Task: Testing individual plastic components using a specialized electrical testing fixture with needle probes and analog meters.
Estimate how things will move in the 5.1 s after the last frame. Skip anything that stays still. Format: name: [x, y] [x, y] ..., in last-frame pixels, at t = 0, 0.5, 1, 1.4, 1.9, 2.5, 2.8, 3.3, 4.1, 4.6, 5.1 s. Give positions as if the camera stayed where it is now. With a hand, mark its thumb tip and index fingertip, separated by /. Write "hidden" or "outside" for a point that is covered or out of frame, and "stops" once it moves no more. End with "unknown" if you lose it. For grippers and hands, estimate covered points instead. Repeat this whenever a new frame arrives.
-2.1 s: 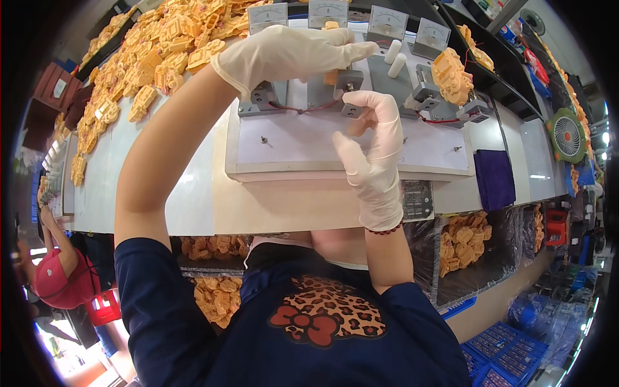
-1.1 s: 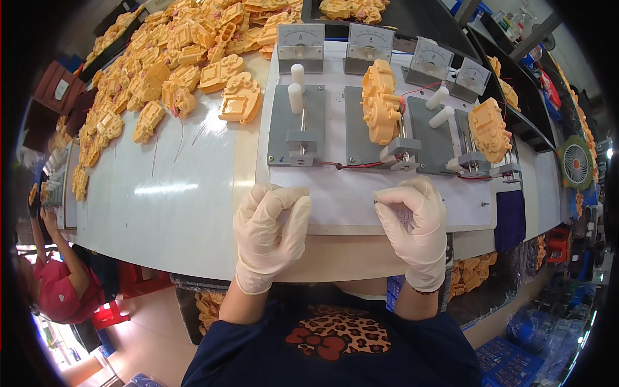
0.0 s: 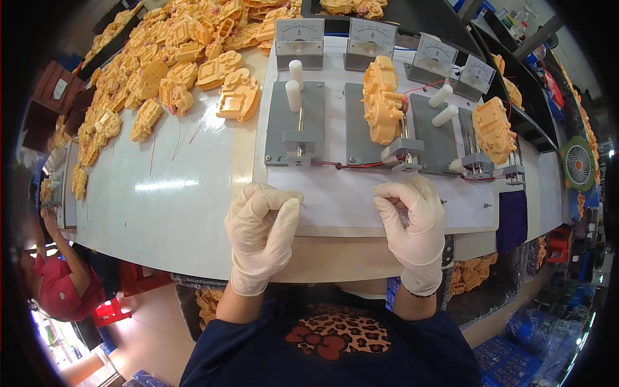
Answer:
orange plastic gearbox housing with red wires: [382, 100] [382, 100] [381, 95] [133, 241] hidden hidden hidden hidden hidden hidden hidden
left hand: [290, 203]/[293, 203] [298, 199]/[301, 196] [416, 106]/[388, 93] [109, 297]/[98, 267] [212, 302]/[220, 292] [306, 199]/[310, 198] [304, 201]/[307, 203] [301, 205]/[304, 208] [304, 199]/[307, 204] [346, 200]/[327, 201] [352, 197]/[332, 194]
right hand: [377, 202]/[382, 194] [378, 202]/[379, 193] [383, 221]/[400, 167] [423, 212]/[461, 161] [496, 210]/[506, 193] [484, 202]/[486, 204] [485, 202]/[487, 203] [484, 202]/[488, 197] [484, 200]/[488, 195] [491, 192]/[495, 193] [494, 190]/[495, 192]

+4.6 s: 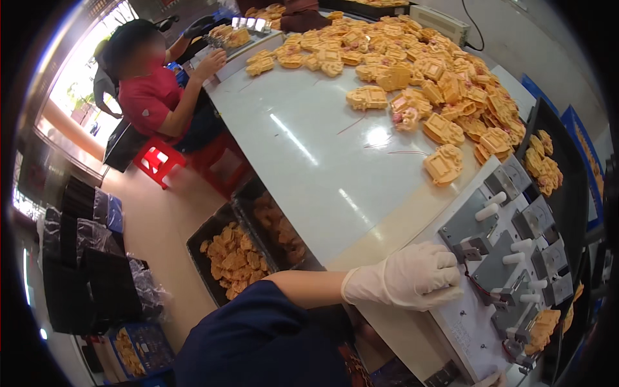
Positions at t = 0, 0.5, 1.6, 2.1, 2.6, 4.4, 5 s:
left hand: [455, 291]/[447, 282] [457, 292]/[450, 280] [457, 292]/[449, 280] [455, 292]/[450, 281] [454, 292]/[449, 280] [431, 259]/[424, 262] [405, 293]/[450, 218]

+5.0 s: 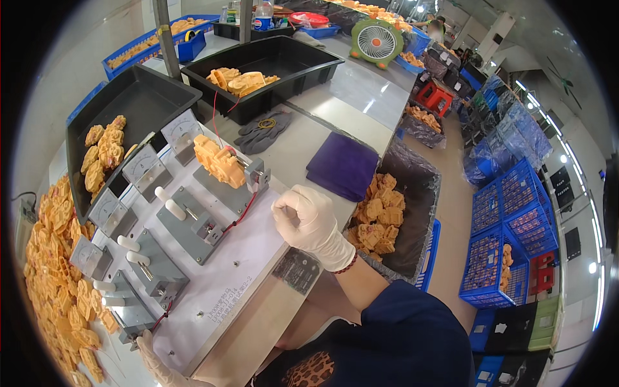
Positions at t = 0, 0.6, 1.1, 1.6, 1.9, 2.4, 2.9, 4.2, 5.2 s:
left hand: outside/[136, 335] outside/[139, 339] outside/[139, 338] outside/[144, 336] outside/[143, 336] outside/[143, 336] outside/[144, 337] [164, 350]/[150, 334] outside/[149, 334]
right hand: [279, 206]/[283, 209] [267, 219]/[273, 195] [261, 247]/[270, 192] [260, 250]/[270, 195] [258, 248]/[268, 194] stops

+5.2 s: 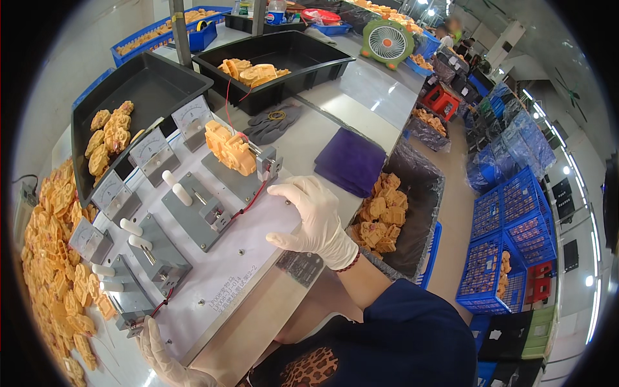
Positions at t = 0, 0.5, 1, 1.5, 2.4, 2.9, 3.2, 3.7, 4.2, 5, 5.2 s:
left hand: [192, 386]/[146, 321] outside/[147, 322] [191, 386]/[149, 322] [183, 377]/[148, 324] [189, 374]/[153, 321] [193, 384]/[152, 322] [192, 382]/[152, 322] [201, 380]/[162, 325] [224, 312]/[201, 277] [257, 321]/[257, 301] [251, 332]/[249, 303]

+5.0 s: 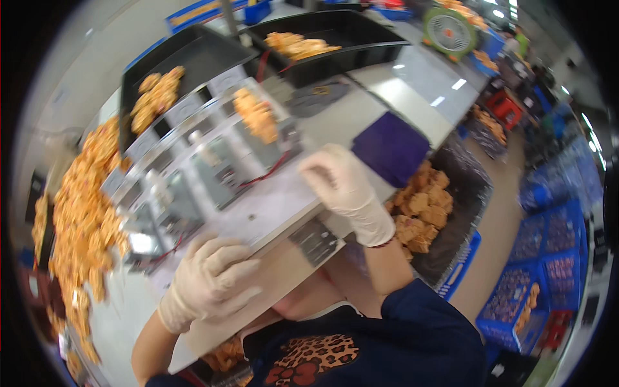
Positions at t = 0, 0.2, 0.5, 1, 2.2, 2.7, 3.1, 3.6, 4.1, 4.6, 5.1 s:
orange plastic gearbox housing with red wires: [255, 115] [255, 115] [255, 115] [255, 115] [255, 115] [255, 115] [255, 115] [255, 115] [253, 114] [248, 72] [151, 304]
left hand: [253, 288]/[255, 268] [246, 297]/[248, 269] [247, 294]/[244, 268] [245, 297]/[242, 270] [246, 297]/[244, 273] [247, 298]/[244, 273] [247, 297]/[243, 273] [252, 293]/[250, 270] [242, 124]/[268, 89] [251, 91]/[263, 67] [116, 300]/[142, 277]
right hand: [306, 173]/[307, 169] [301, 175]/[301, 173] [303, 176]/[303, 173] [304, 177]/[306, 175] [305, 173]/[303, 170] [304, 174]/[304, 171] [302, 172]/[303, 171] [308, 174]/[312, 174] [287, 161]/[297, 140] [302, 165]/[303, 147] [289, 165]/[299, 115]

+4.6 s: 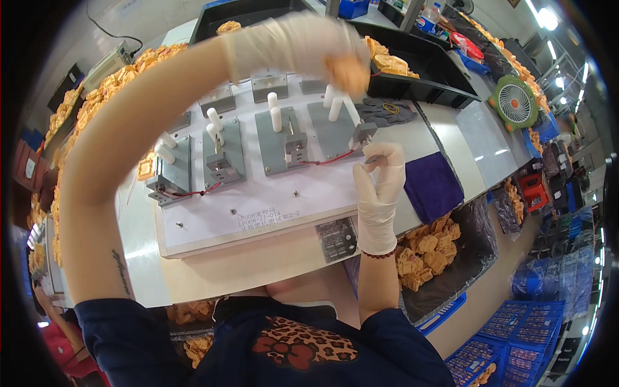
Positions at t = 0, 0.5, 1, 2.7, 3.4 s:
orange plastic gearbox housing with red wires: [343, 64] [155, 237] [153, 285] [127, 280] [122, 275]
left hand: [340, 82]/[359, 66] [120, 219]/[156, 207] [122, 281]/[144, 254] [115, 256]/[130, 264] [115, 253]/[128, 257]
right hand: [357, 167]/[366, 153] [346, 163]/[375, 123] [443, 149]/[433, 164] [434, 155]/[414, 189] [428, 150]/[415, 136]

